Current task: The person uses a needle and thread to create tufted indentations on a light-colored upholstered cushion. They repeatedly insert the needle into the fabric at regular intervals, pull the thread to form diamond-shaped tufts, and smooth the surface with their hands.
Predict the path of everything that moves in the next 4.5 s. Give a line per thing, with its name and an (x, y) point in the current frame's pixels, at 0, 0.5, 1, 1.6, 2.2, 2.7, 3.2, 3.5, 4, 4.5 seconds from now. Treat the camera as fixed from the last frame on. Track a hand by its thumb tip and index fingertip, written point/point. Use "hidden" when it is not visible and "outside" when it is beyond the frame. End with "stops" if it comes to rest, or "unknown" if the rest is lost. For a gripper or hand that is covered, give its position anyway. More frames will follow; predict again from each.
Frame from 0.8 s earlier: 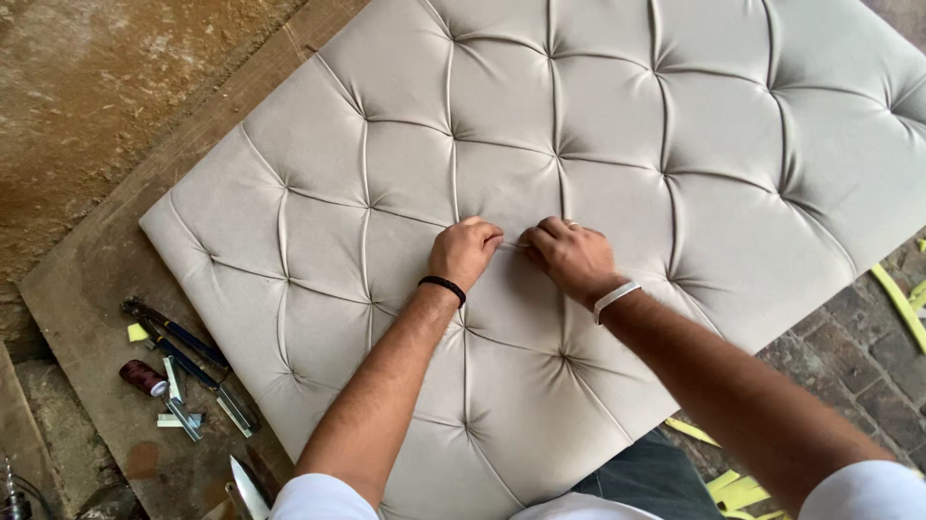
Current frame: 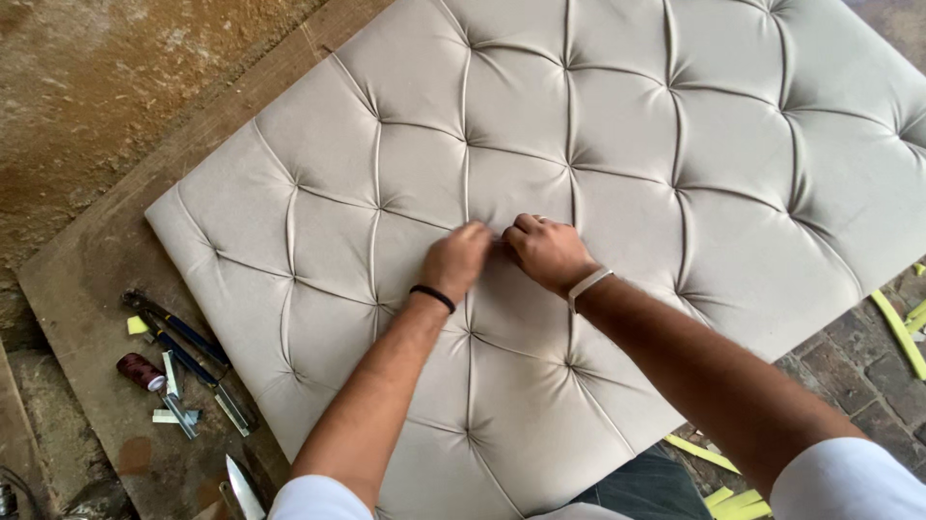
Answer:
left hand: (486, 242)/(488, 235) (481, 241)/(483, 243) (488, 249)/(492, 244) (603, 290)/(593, 290) (591, 283)/(587, 276) (593, 277)/(591, 278) (569, 262)/(569, 256) (576, 265)/(575, 258) (581, 262)/(575, 267) (628, 284)/(623, 286)
right hand: (506, 246)/(510, 239) (508, 250)/(513, 241) (571, 280)/(565, 266) (639, 312)/(638, 301) (612, 294)/(618, 278) (614, 283)/(623, 280) (590, 273)/(595, 267) (598, 270)/(603, 269) (615, 282)/(617, 274) (651, 291)/(650, 286)

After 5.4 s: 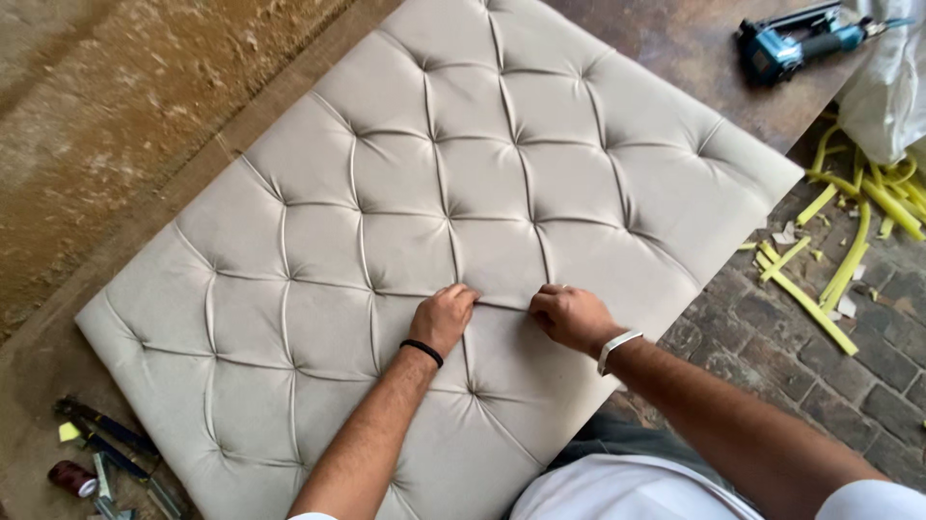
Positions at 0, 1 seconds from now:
right hand: (537, 316)/(533, 311) (472, 296)/(476, 290)

